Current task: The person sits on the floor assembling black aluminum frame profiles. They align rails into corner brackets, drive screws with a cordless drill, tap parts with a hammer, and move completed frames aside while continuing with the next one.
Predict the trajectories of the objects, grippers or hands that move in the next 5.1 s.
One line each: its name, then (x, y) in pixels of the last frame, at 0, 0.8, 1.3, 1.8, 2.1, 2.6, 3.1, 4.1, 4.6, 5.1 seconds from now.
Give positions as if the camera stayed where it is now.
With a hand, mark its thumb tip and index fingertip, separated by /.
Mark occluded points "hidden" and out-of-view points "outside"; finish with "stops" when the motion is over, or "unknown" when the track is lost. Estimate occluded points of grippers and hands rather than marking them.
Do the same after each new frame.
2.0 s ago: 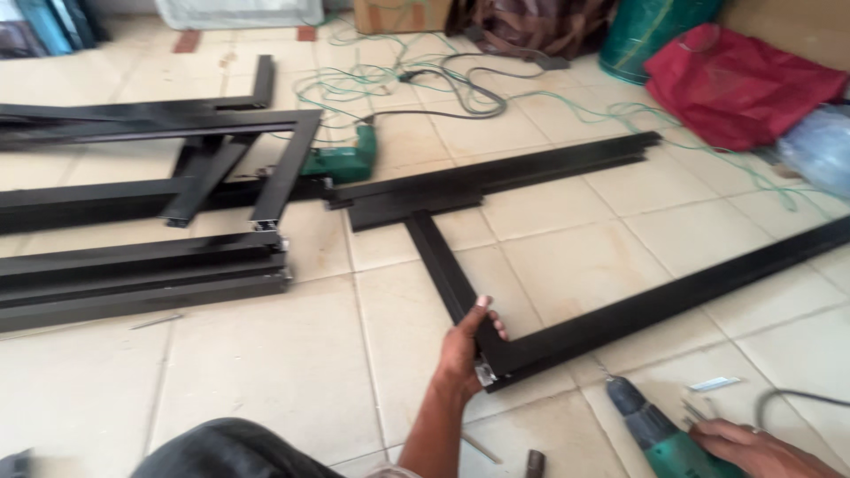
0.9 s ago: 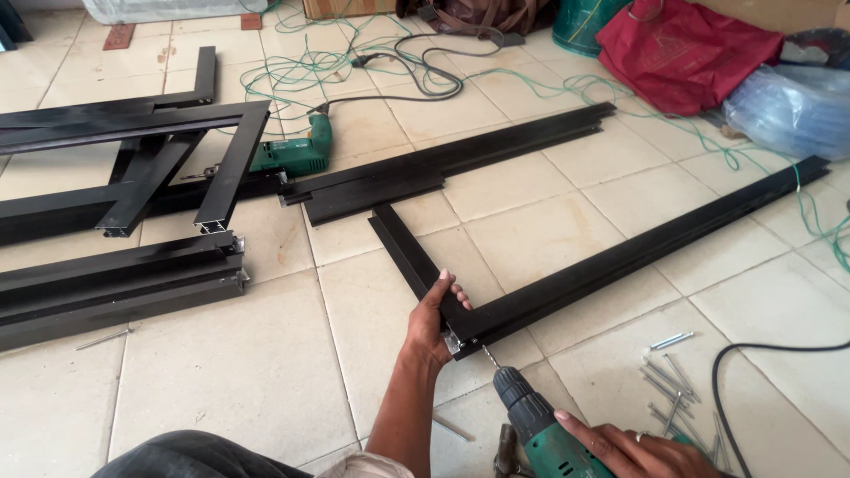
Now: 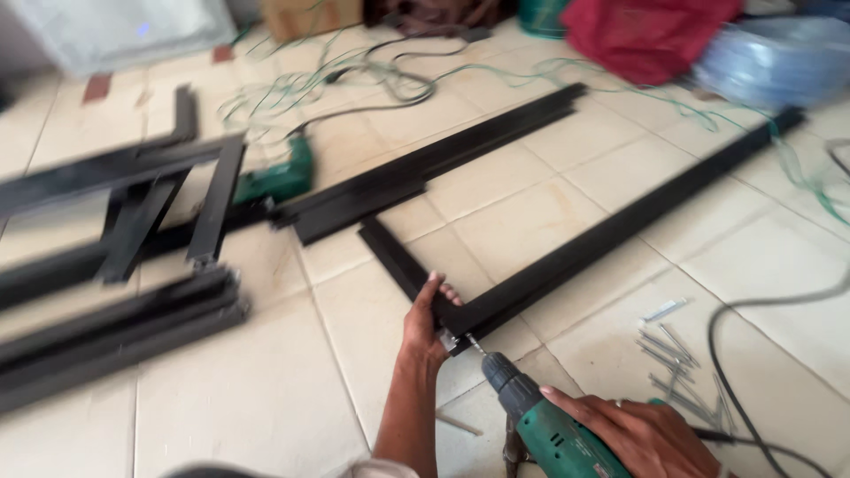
L-shaped black aluminum frame: (598, 242) (606, 237) (604, 235) (602, 234) (602, 235) (603, 233) (598, 212) (545, 223) (548, 220) (508, 234)
green drill with black chuck: (558, 436) (565, 457) (560, 452) (559, 447) (558, 444) (568, 447) (664, 378) (649, 343) stops
metal-handled hammer: (513, 449) (513, 449) (513, 449) (513, 449) (513, 449) (513, 449) (513, 449) (513, 449) (513, 449) (498, 419)
left hand: (433, 273)/(440, 277) (433, 270)/(441, 272) (433, 272)/(442, 274) (433, 271)/(443, 274) (431, 271)/(445, 272) (430, 266)/(443, 269) (442, 226)/(440, 210) (393, 327)/(414, 316) (379, 322)/(409, 306) (388, 314)/(376, 322)
right hand: (579, 455)/(549, 380) (564, 472)/(541, 370) (561, 477)/(538, 363) (560, 471)/(543, 366) (570, 470)/(543, 372) outside/(564, 403) (720, 387)/(664, 320) (572, 435)/(572, 425) unknown

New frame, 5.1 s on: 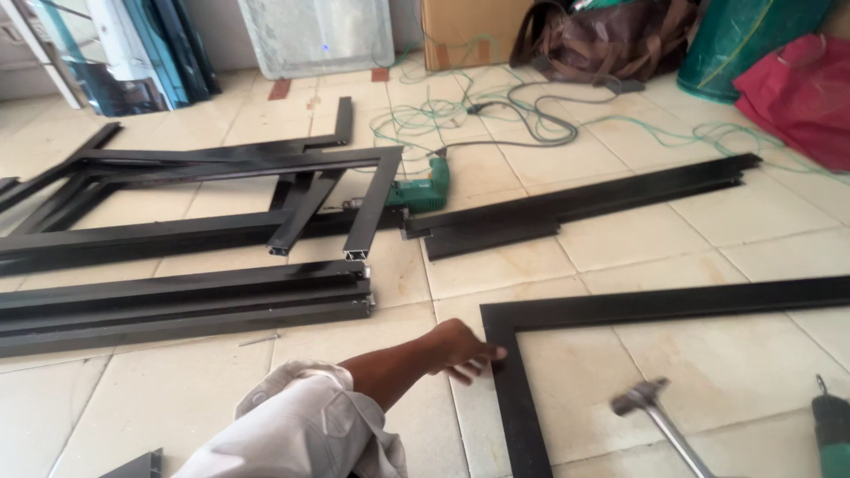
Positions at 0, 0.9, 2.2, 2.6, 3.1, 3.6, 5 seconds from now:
L-shaped black aluminum frame: (657, 305) (680, 316) (709, 317) (707, 314) (717, 317) (728, 316) (725, 316)
metal-handled hammer: outside (656, 466) (559, 368) (551, 365) (549, 365) (549, 370) (558, 376)
left hand: (500, 353)/(482, 357) (507, 386)/(499, 386) (542, 388)/(525, 394) (543, 389)/(527, 396) (542, 389)/(526, 396) (540, 389)/(526, 396) (524, 380)/(519, 372)

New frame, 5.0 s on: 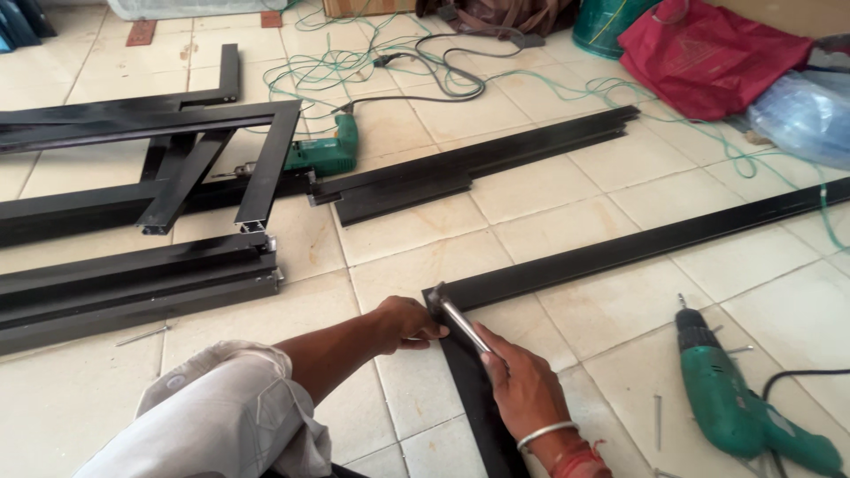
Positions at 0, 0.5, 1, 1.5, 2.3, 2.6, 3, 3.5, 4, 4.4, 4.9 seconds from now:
L-shaped black aluminum frame: (611, 252) (611, 253) (616, 251) (621, 251) (636, 259) (629, 252) (622, 250) (615, 243) (638, 244) stops
metal-handled hammer: (465, 327) (499, 316) (482, 319) (579, 369) (596, 390) (546, 362) (491, 272) (483, 238) (514, 337) (522, 340) (522, 337)
left hand: (444, 334)/(439, 326) (444, 333)/(436, 328) (446, 334)/(438, 329) (415, 346)/(418, 299) (443, 313)/(459, 302) (437, 294)/(445, 293) (431, 288)/(435, 292) (449, 312)/(442, 296) (454, 312)/(445, 292) stops
right hand: (487, 354)/(477, 322) (513, 343)/(508, 313) (500, 348)/(494, 316) (601, 401)/(595, 363) (611, 421)/(604, 399) (557, 394)/(554, 359) (462, 303)/(485, 267) (468, 255)/(481, 229) (518, 344)/(515, 322) (529, 349)/(520, 323) (530, 348)/(521, 322)

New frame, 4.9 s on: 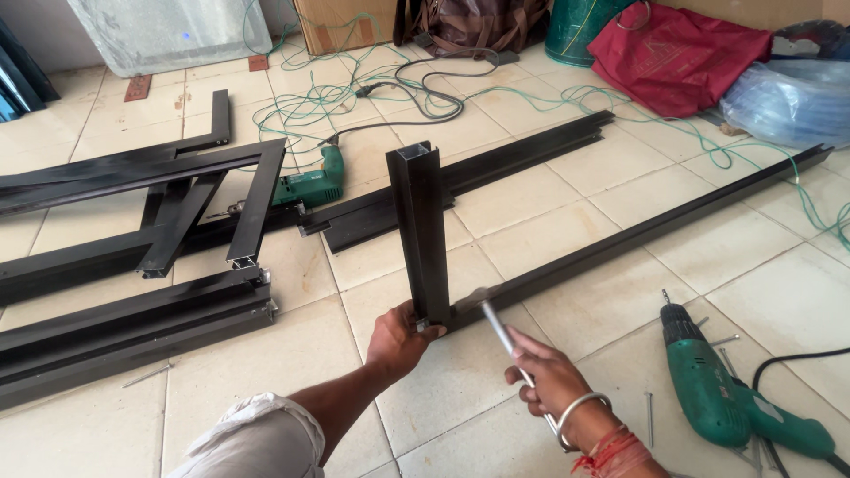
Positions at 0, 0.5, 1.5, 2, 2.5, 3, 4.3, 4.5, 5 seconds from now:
L-shaped black aluminum frame: (611, 247) (611, 245) (609, 245) (611, 245) (612, 250) (616, 245) (616, 252) (626, 249) (652, 276)
metal-handled hammer: (507, 345) (512, 337) (498, 349) (501, 351) (505, 354) (521, 348) (589, 437) (548, 477) outside
left hand: (442, 330)/(431, 311) (441, 332)/(430, 312) (439, 332)/(430, 311) (440, 331)/(431, 309) (442, 340)/(432, 318) (442, 332)/(436, 311) (449, 331)/(442, 310) (455, 311)/(452, 316) (481, 342)/(486, 347)
right hand: (515, 356)/(506, 330) (517, 348)/(510, 321) (508, 355)/(502, 330) (512, 356)/(503, 331) (510, 366)/(501, 338) (527, 358)/(518, 330) (614, 461)/(599, 439) outside (581, 391)/(561, 393)

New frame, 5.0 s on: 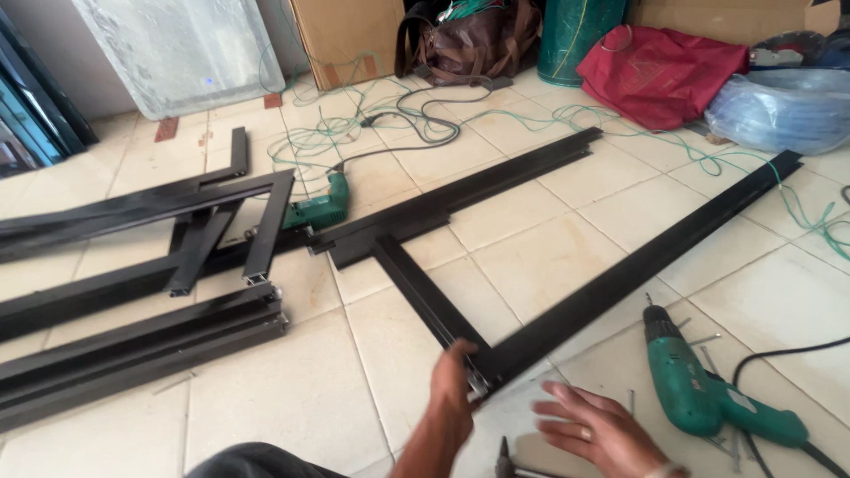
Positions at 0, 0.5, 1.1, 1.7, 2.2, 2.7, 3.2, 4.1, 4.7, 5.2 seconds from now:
L-shaped black aluminum frame: (624, 279) (642, 289) (629, 290) (627, 284) (629, 287) (628, 282) (616, 265) (610, 267) stops
green drill with black chuck: (688, 386) (688, 386) (688, 386) (688, 386) (688, 386) (688, 386) (692, 384) (695, 392) (587, 451) (581, 454)
left hand: (471, 345)/(477, 351) (477, 348)/(488, 352) (483, 346)/(491, 347) (473, 326)/(486, 326) (466, 319)/(479, 334) (459, 316)/(475, 321) (448, 305)/(463, 307) (447, 297)/(456, 307) (443, 304)/(445, 310) (445, 305)/(446, 312)
right hand: (562, 388)/(548, 392) (534, 388)/(525, 393) (530, 379)/(516, 383) (520, 372)/(513, 378) (517, 373)/(503, 380) (514, 377)/(510, 394) (729, 430)/(701, 343) (708, 443)/(695, 330) outside/(577, 395) outside/(570, 394)

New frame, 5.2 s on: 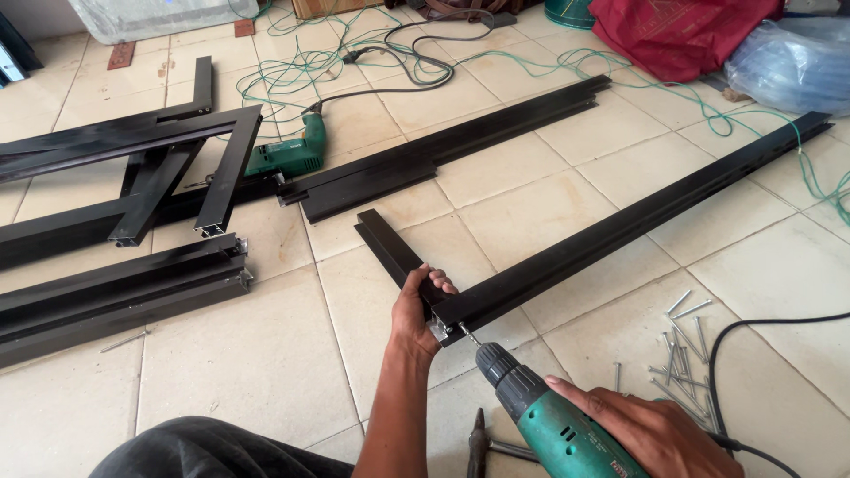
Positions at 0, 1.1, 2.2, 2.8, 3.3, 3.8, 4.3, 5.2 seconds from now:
green drill with black chuck: (564, 432) (558, 420) (574, 413) (566, 418) (581, 427) (565, 428) (571, 423) (557, 420)
right hand: (577, 459)/(557, 367) (572, 442)/(560, 357) (578, 440)/(575, 358) (585, 448)/(572, 368) (607, 452)/(586, 376) (581, 445)/(567, 363) (579, 440)/(568, 360) (566, 440)/(552, 357)

